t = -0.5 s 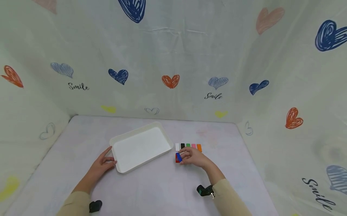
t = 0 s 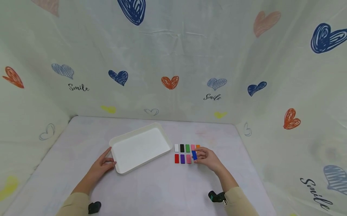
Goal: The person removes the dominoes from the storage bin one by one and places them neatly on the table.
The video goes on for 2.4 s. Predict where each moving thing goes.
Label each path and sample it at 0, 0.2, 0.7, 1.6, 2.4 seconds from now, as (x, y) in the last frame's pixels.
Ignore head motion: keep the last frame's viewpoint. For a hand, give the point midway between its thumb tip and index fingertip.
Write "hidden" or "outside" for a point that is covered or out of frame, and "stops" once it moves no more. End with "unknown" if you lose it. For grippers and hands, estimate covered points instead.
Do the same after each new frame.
blue domino: (195, 155) (199, 156) (202, 157) stops
right hand: (193, 157) (198, 157) (201, 160) stops

